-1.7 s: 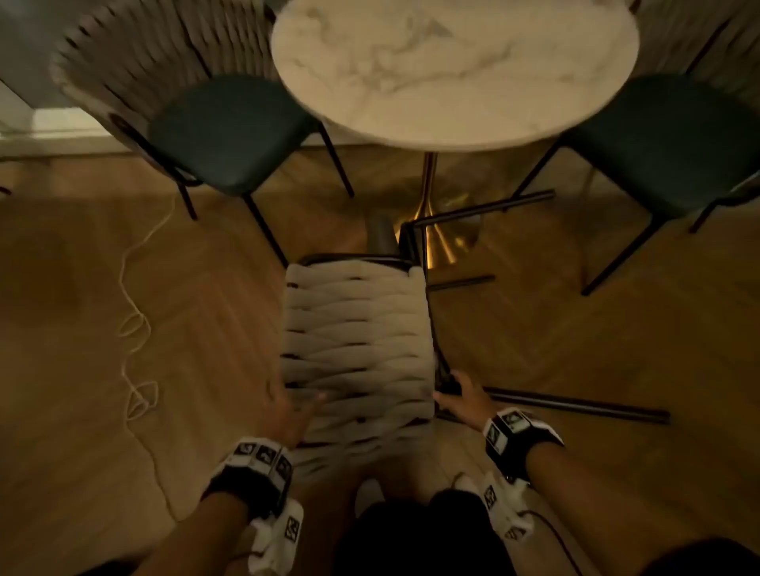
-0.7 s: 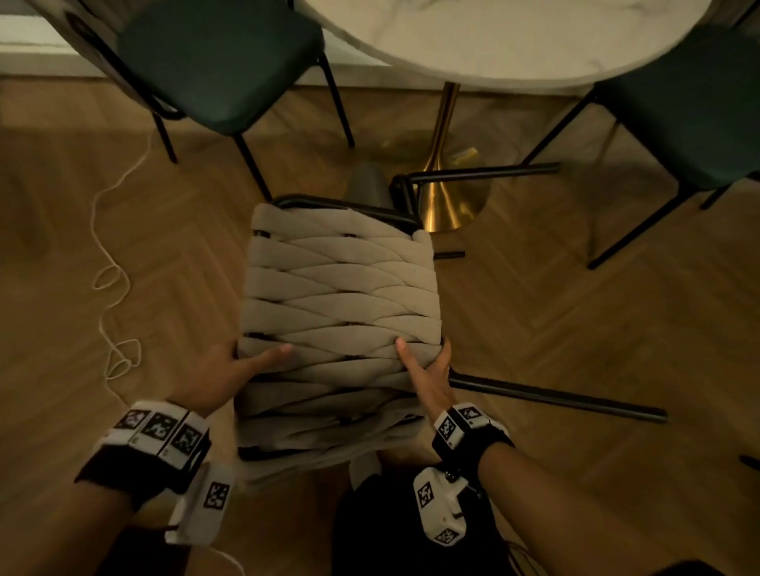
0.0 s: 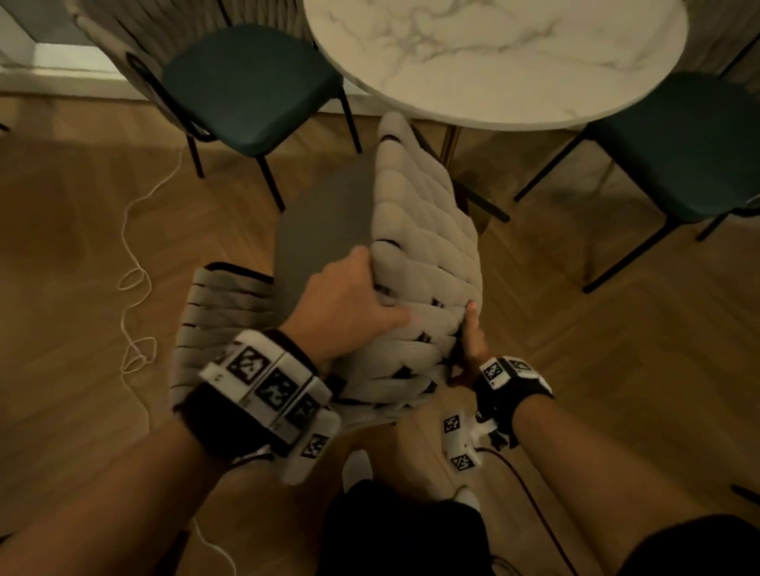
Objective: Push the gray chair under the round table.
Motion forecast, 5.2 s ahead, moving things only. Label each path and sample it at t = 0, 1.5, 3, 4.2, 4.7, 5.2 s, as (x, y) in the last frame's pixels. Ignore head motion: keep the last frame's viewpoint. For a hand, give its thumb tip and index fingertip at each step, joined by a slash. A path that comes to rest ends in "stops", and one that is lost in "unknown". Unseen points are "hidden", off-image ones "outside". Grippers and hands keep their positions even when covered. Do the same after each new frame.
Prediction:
woven chair with gray seat: (350, 238) (500, 313) (463, 310) (526, 357) (510, 317) (490, 249)
left hand: (415, 310)/(380, 278) (374, 393)/(344, 343) (411, 330)/(379, 283) (507, 499)/(467, 430) (495, 452)/(457, 401) (476, 357)/(444, 331)
right hand: (475, 292)/(470, 324) (674, 359)/(715, 339) (524, 331)/(555, 284) (594, 514)/(562, 445) (559, 455)/(539, 417) (531, 361)/(516, 340)

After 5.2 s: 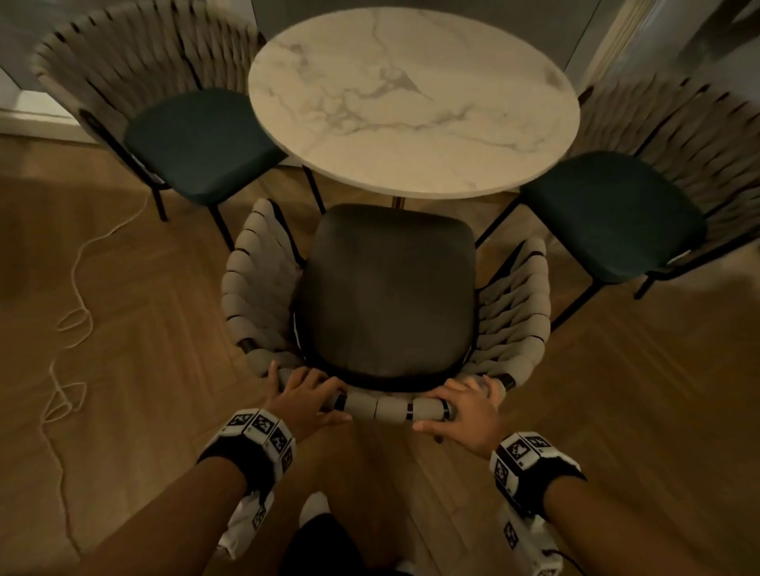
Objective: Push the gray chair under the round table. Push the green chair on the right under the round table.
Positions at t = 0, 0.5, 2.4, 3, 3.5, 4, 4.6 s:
woven chair with gray seat: (388, 309) (386, 298) (363, 284) stops
left hand: (357, 420)/(349, 389) (348, 378)/(349, 368) unknown
right hand: (415, 425)/(417, 400) (411, 382)/(412, 372) unknown

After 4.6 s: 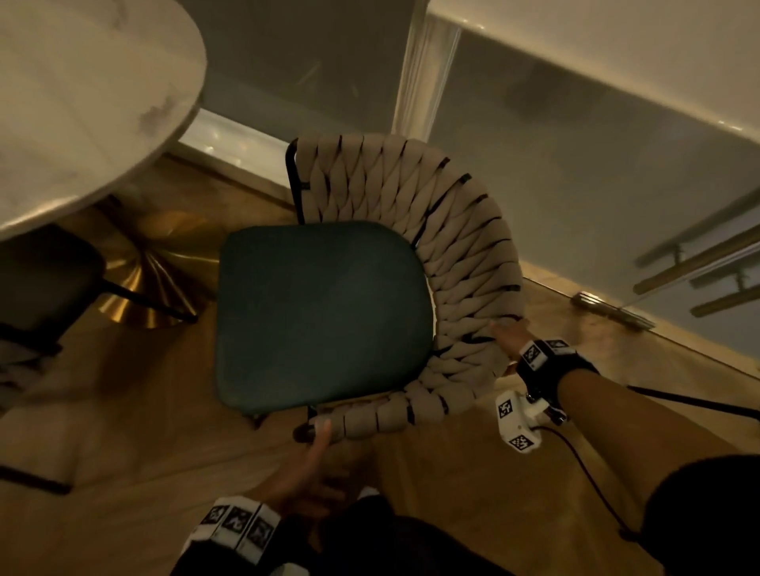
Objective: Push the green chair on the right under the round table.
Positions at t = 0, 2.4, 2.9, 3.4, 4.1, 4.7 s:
woven chair with green seat: (356, 311) hidden hidden hidden (293, 246) (288, 242)

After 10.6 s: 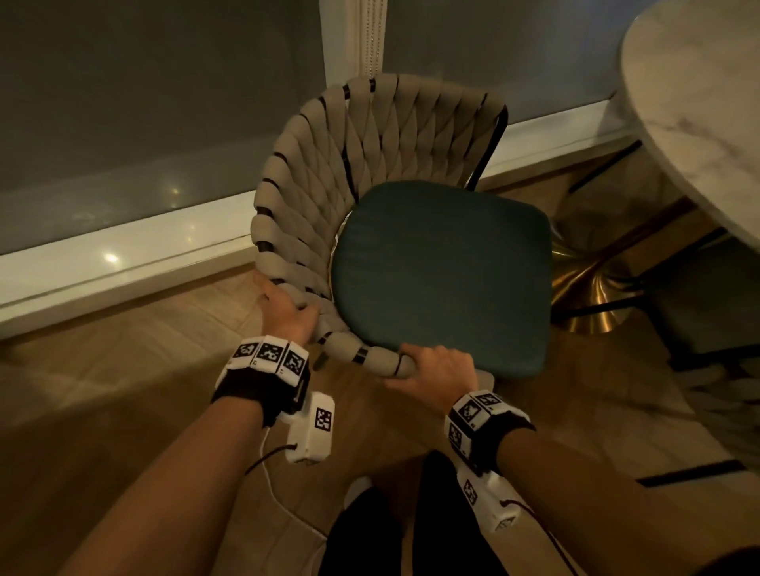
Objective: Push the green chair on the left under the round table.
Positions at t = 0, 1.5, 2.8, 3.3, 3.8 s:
woven chair with green seat: (416, 267) (369, 277) (449, 249) hidden hidden
left hand: (314, 304)/(257, 271) (229, 315)/(185, 279) (357, 306)/(297, 261) unknown
right hand: (379, 374)/(398, 360) (422, 431)/(429, 408) (555, 322)/(599, 305) unknown

